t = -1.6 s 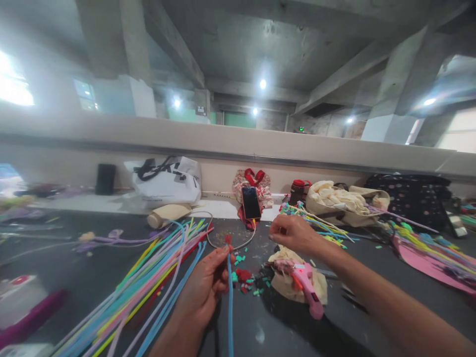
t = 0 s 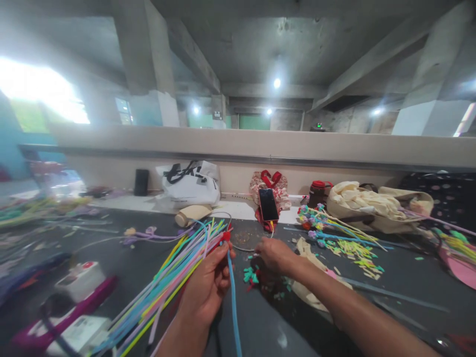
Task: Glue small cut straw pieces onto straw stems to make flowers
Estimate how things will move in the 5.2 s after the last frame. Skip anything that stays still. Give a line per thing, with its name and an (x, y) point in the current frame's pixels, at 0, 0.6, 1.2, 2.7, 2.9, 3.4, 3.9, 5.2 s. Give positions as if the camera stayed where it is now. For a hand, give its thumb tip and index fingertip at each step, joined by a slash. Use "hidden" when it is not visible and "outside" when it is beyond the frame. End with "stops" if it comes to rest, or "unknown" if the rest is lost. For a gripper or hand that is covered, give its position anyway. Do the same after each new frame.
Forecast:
blue stem with red flower tip: (234, 293) (242, 310) (245, 309) (238, 308) (240, 309) (235, 310) (230, 322) (215, 335)
pile of red and green cut pieces: (252, 275) (252, 275) (258, 280) (256, 280) (262, 280) (261, 279) (258, 283) (251, 280)
left hand: (229, 247)/(230, 246) (239, 258)/(240, 257) (243, 247)/(245, 247) (244, 250)/(247, 252) (250, 257)/(252, 257) (257, 260)/(253, 265) (259, 267)/(254, 272) (246, 265)/(245, 273)
right hand: (265, 262)/(259, 260) (287, 260)/(287, 263) (278, 285)/(271, 288) (270, 260)/(271, 273) (272, 253)/(269, 268) (265, 258)/(269, 276) (260, 267)/(258, 281) (263, 283)/(257, 282)

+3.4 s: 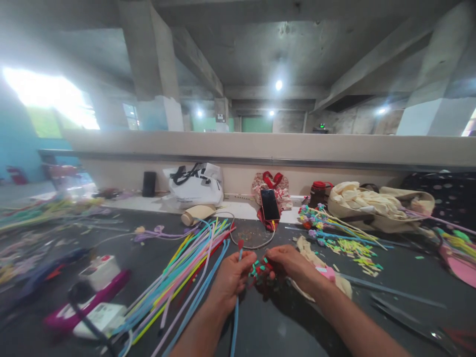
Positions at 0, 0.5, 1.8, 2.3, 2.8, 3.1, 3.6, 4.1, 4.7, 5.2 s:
blue stem with red flower tip: (237, 299) (232, 310) (219, 321) (244, 275) (244, 272) (239, 268) (235, 262) (227, 321) (221, 327) (218, 324)
pile of red and green cut pieces: (261, 271) (258, 276) (251, 273) (258, 270) (258, 270) (254, 269) (251, 270) (255, 273) (260, 271) (255, 271)
left hand: (258, 254)/(254, 260) (259, 261)/(255, 266) (247, 259)/(247, 267) (250, 290)/(251, 288) (247, 283)/(248, 285) (246, 273)/(245, 281) (245, 266)/(241, 274) (259, 259)/(257, 267) (256, 267)/(253, 273) (246, 261)/(247, 261)
right hand: (265, 252)/(268, 269) (260, 261)/(259, 274) (263, 276)/(258, 275) (267, 260)/(267, 265) (271, 259)/(266, 263) (268, 269)/(266, 273) (264, 271)/(262, 276) (263, 263)/(258, 265) (268, 257)/(264, 266) (267, 261)/(264, 265)

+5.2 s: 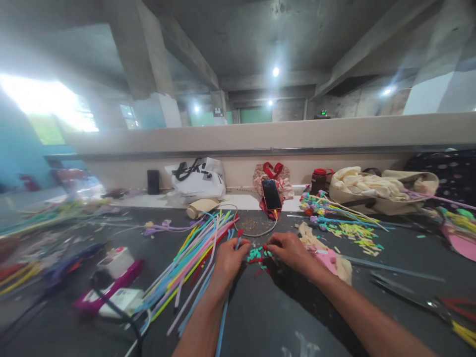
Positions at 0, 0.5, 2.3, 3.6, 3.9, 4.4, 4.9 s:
blue stem with red flower tip: (226, 302) (229, 297) (262, 273) (262, 274) (263, 276) (287, 290) (313, 280)
pile of red and green cut pieces: (258, 255) (253, 254) (278, 250) stops
left hand: (250, 247)/(250, 247) (243, 241)/(247, 245) (261, 237)/(263, 236) (263, 238)/(264, 240) (265, 238)/(265, 241) (300, 262)/(301, 269) (310, 280)/(313, 286)
right hand: (270, 246)/(267, 250) (271, 249)/(267, 252) (312, 239)/(319, 248) (330, 255)/(342, 277) (335, 270)/(338, 277) (334, 263)/(334, 268) (336, 262)/(339, 271)

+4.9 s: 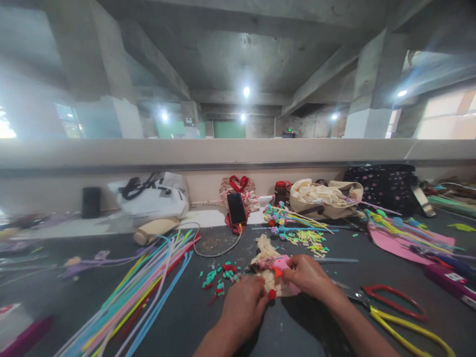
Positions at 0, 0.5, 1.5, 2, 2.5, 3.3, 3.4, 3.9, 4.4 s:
blue stem with red flower tip: (268, 297) (268, 298) (244, 316) (234, 304) (225, 299) (245, 301) (244, 300) (219, 296) (218, 305)
pink hot glue gun: (281, 266) (290, 248) (281, 240) (236, 241) (224, 236) (257, 244) (257, 244) (261, 253) (256, 266)
left hand: (264, 298)/(267, 303) (265, 299)/(266, 301) (264, 278)/(265, 285) (243, 267)/(242, 264) (234, 262)/(234, 259) (253, 271)/(255, 278) (251, 269)/(254, 277) (220, 257)/(223, 257) (214, 254)/(213, 258)
right hand: (289, 273)/(292, 282) (294, 251)/(292, 257) (285, 249)/(281, 251) (246, 262)/(246, 252) (238, 281)/(231, 254) (249, 252)/(239, 251) (249, 253)/(241, 249) (257, 262)/(252, 259) (251, 274)/(244, 275)

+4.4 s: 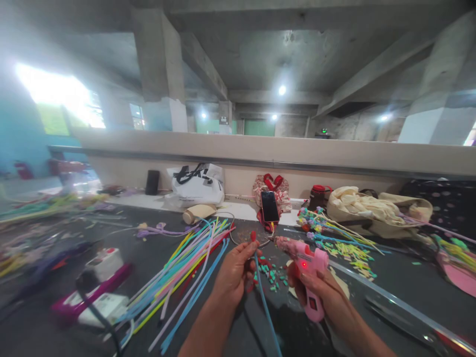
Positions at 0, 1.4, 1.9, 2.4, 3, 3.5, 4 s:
blue stem with red flower tip: (263, 294) hidden (262, 286) (258, 290) (264, 290) (264, 286) (263, 283)
pink hot glue gun: (309, 266) (305, 269) (305, 267) (318, 262) (308, 267) (305, 267) (300, 270)
right hand: (299, 273)/(289, 272) (295, 276)/(287, 288) (296, 274)/(289, 284) (309, 266)/(298, 277) (297, 276)/(291, 292) (298, 278)/(291, 293) (296, 286)/(282, 283)

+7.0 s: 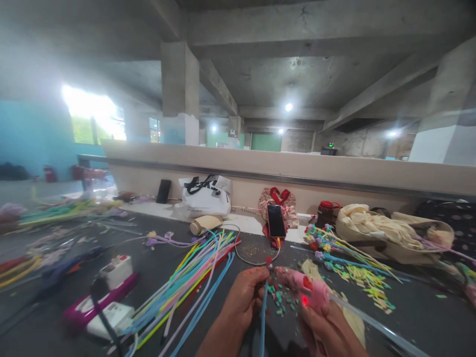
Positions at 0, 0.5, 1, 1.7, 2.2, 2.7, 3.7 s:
blue stem with red flower tip: hidden hidden hidden (259, 317) (247, 315) stops
pink hot glue gun: (309, 291) (309, 291) (320, 291) (325, 307) (318, 319) (318, 319) hidden
right hand: (300, 309)/(300, 332) (301, 308)/(298, 322) (308, 302)/(314, 327) (339, 321)/(338, 314) (307, 280)/(306, 289) (287, 280)/(285, 288) (298, 305)/(298, 307)

